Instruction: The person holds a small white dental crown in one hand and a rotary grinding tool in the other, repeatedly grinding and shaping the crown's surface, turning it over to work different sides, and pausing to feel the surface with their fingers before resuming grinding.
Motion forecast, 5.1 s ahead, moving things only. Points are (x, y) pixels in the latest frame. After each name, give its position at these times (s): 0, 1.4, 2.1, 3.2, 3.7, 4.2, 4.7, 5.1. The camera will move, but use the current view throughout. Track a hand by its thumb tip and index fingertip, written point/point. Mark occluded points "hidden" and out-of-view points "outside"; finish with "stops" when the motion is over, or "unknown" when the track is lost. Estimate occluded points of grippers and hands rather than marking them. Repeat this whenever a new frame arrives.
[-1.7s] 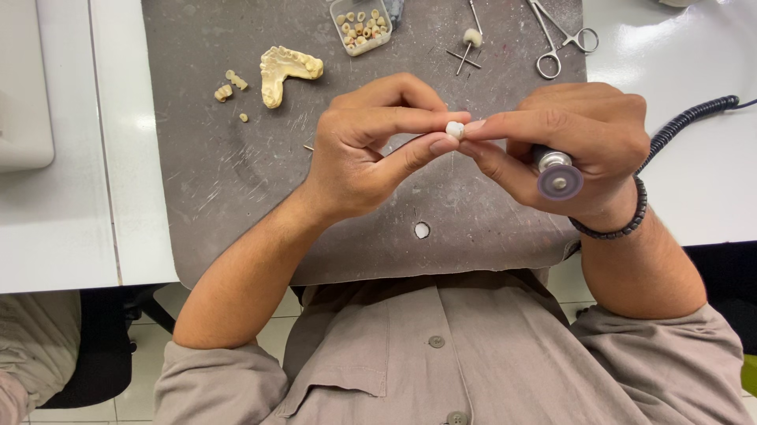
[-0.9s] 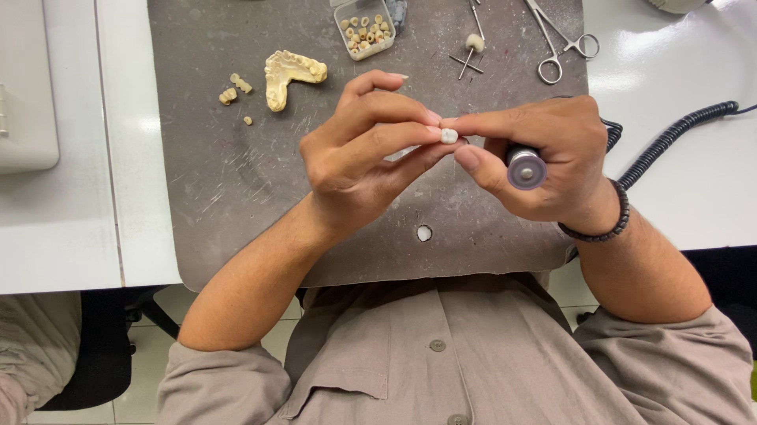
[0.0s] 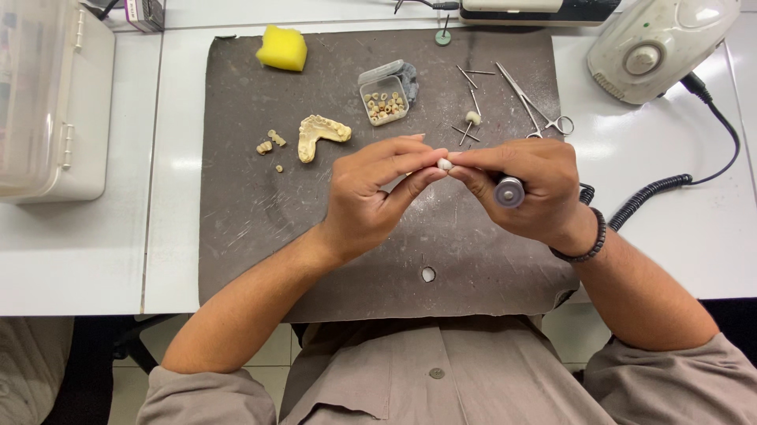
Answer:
small white dental crown: (445, 164) (451, 195) (448, 196) (447, 198) (447, 199) stops
rotary grinding tool with purple disc: (509, 187) (486, 191) stops
left hand: (444, 174)/(448, 151) (445, 210)/(451, 185) (445, 211)/(448, 188) (446, 212)/(448, 191) (446, 213)/(447, 193) (444, 214)/(446, 193) (444, 212)/(443, 194) (447, 217)/(443, 200)
right hand: (452, 170)/(458, 155) (438, 213)/(505, 195) (437, 221)/(503, 198) (438, 228)/(505, 204) (438, 230)/(508, 206) (440, 231)/(508, 205) (437, 230)/(499, 201) (438, 232)/(506, 206)

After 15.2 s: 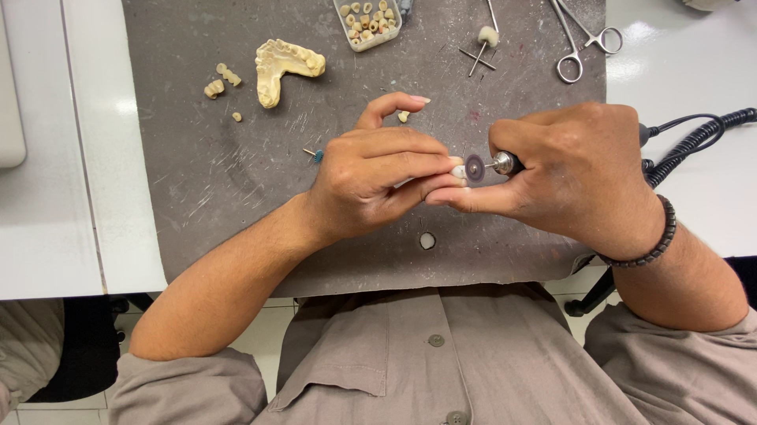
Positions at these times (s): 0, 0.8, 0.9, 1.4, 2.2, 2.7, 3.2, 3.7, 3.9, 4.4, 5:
rotary grinding tool with purple disc: (506, 163) (508, 162) (507, 163) (507, 165) (507, 163) (505, 164) (509, 162) (507, 164) (510, 162) (510, 162) (542, 170)

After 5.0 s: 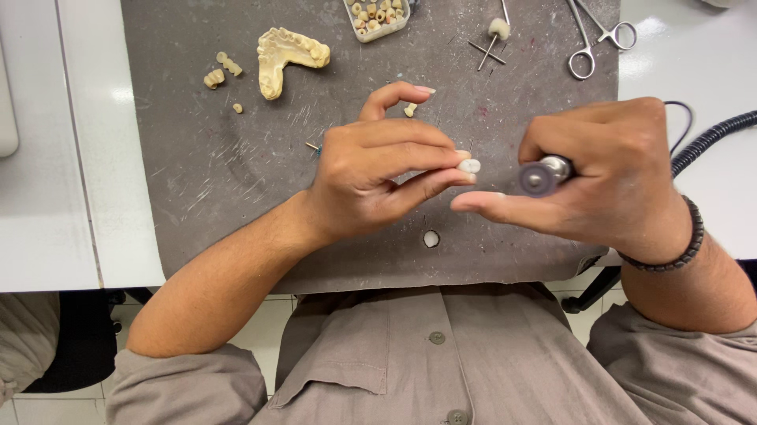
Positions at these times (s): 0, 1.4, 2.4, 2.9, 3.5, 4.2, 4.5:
small white dental crown: (470, 166) (457, 146) (467, 153) (472, 164) (461, 142) (473, 153) (476, 161)
rotary grinding tool with purple disc: (555, 169) (550, 176) (568, 184) (536, 152) (560, 165) (537, 153) (526, 152)
left hand: (462, 180)/(460, 164) (451, 165)/(447, 137) (451, 167)/(460, 140) (451, 169)/(459, 159) (445, 152)/(459, 135) (453, 162)/(464, 146) (456, 172)/(469, 154)
right hand: (468, 198)/(542, 175) (471, 149)/(474, 126) (473, 153)/(479, 132) (461, 181)/(533, 150) (469, 153)/(485, 140) (452, 183)/(539, 150) (455, 186)/(554, 161)

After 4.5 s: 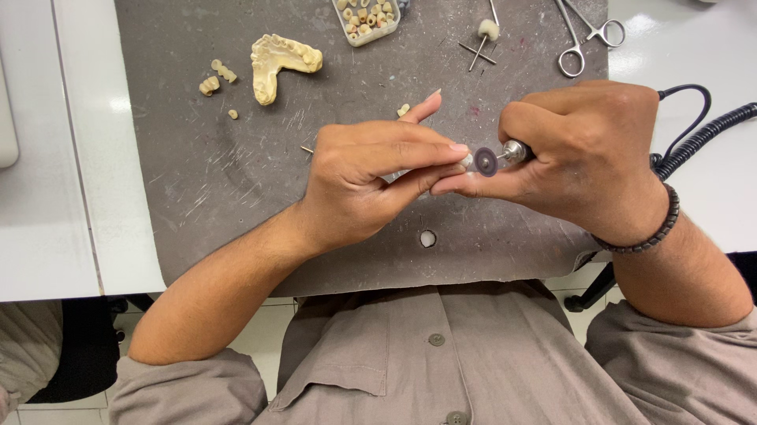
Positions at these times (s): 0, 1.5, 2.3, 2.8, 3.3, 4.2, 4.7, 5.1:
right hand: (449, 186)/(545, 159) (453, 199)/(544, 168) stops

